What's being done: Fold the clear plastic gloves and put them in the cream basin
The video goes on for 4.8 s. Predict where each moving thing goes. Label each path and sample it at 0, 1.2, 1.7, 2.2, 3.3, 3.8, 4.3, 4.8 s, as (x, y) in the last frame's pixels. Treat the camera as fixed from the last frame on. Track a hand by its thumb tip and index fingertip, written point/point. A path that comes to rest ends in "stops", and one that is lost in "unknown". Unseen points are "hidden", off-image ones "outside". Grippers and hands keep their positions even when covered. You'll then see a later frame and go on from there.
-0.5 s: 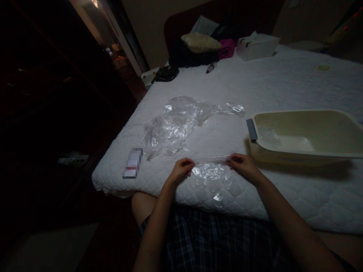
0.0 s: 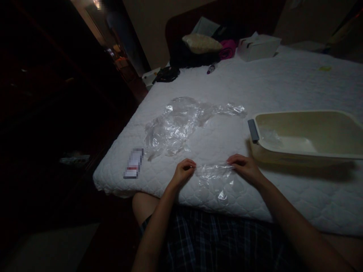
clear plastic glove: (216, 181) (217, 184) (217, 184) (218, 185) (212, 171) stops
left hand: (194, 169)/(195, 169) (196, 174)/(200, 173) (205, 176)/(207, 177) (194, 173)/(193, 169) (197, 163)/(194, 163) (199, 167)/(194, 159) (199, 169)/(195, 160) (201, 169)/(197, 163)
right hand: (230, 165)/(229, 165) (236, 168)/(231, 167) (227, 170)/(226, 173) (233, 170)/(231, 167) (228, 166)/(225, 156) (226, 163)/(226, 161) (230, 165)/(226, 159) (229, 164)/(229, 163)

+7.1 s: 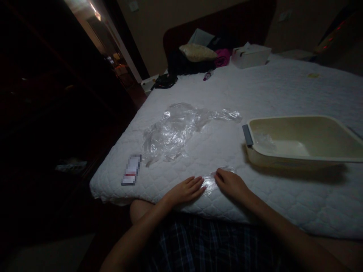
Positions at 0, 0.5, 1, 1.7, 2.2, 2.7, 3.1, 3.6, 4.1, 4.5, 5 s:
clear plastic glove: (210, 184) (214, 181) (210, 176) (209, 178) (207, 178) (205, 166) (203, 164) (199, 162) (201, 163) (200, 164) (204, 164)
left hand: (196, 193)/(205, 190) (196, 192)/(204, 190) (189, 181)/(193, 175) (201, 182)/(206, 178) (200, 180)/(204, 177) (201, 173)/(201, 175) (201, 172)/(202, 173) (201, 171)/(201, 174) (199, 171)/(199, 173) (192, 169)/(194, 161) (199, 171)/(204, 166)
right hand: (216, 175)/(217, 179) (225, 173)/(223, 171) (218, 186)/(213, 186) (219, 179)/(212, 176) (215, 178)/(211, 176) (212, 171)/(215, 170) (213, 169)/(210, 165) (202, 161)/(203, 157) (208, 166)/(203, 164) (208, 164)/(203, 162) (211, 163)/(206, 161)

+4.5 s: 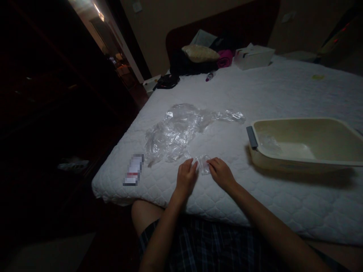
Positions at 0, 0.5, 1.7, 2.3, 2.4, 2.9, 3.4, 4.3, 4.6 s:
clear plastic glove: (202, 165) (206, 165) (210, 170) (210, 168) (210, 168) (217, 162) (213, 166) (209, 171) (208, 170)
left hand: (194, 170)/(197, 162) (201, 172)/(206, 167) (202, 167)/(203, 164) (194, 167)/(197, 164) (193, 166)/(196, 164) (195, 166)/(196, 164) (200, 167)/(201, 166) (202, 168)/(199, 164) (198, 166)/(199, 164)
right hand: (210, 166)/(206, 163) (214, 164)/(209, 162) (214, 164)/(213, 165) (216, 161)/(216, 163) (217, 161)/(216, 162) (222, 159)/(221, 159) (217, 161)/(216, 162) (214, 164)/(214, 164) (214, 164)/(214, 164)

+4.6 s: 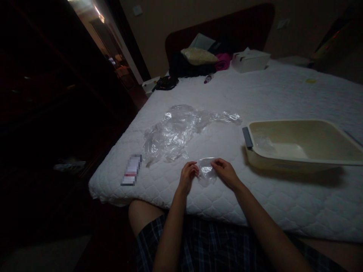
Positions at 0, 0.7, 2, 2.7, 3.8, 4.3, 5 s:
clear plastic glove: (206, 170) (207, 170) (217, 159) (272, 133) (263, 143) (258, 146) (262, 146)
right hand: (211, 163)/(211, 164) (210, 166)/(211, 165) (218, 158)/(220, 157) (274, 133)/(279, 132) (265, 141)/(260, 137) (255, 150)/(251, 145) (261, 146)/(259, 147)

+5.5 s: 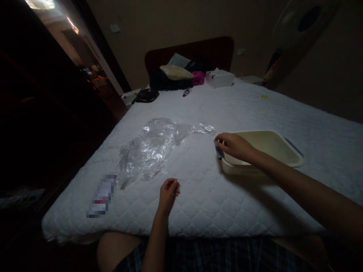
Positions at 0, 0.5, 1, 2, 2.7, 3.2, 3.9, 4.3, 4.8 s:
clear plastic glove: hidden hidden hidden (164, 163) (182, 179) (183, 191) (176, 185) (182, 185) (183, 180)
left hand: (177, 181)/(176, 181) (174, 182)/(174, 183) (156, 177)/(156, 175) (155, 177)/(156, 177) (155, 178)/(156, 178) (174, 173)/(176, 168) (172, 171)/(172, 173) (174, 173)/(173, 174) (167, 172)/(169, 173)
right hand: (218, 143)/(215, 143) (184, 173)/(181, 168) (184, 172)/(182, 168) (171, 165)/(171, 165) (188, 167)/(191, 170) (185, 169)/(187, 172) (191, 166)/(187, 171) (181, 174)/(183, 174) unknown

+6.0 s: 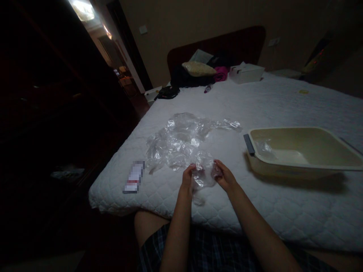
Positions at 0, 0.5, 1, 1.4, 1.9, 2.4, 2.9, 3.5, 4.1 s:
clear plastic glove: (204, 175) (194, 174) (198, 178) (208, 184) (205, 188) (206, 184) (210, 184) (223, 190) (218, 185)
left hand: (196, 166)/(198, 167) (186, 165)/(191, 161) unknown
right hand: (215, 162)/(215, 162) (219, 158)/(212, 159) (212, 163)/(211, 162) (217, 164)/(215, 159) (211, 164)/(210, 162) (221, 160)/(217, 160) (222, 163)/(220, 163) (228, 161)/(223, 158) (224, 163)/(224, 160)

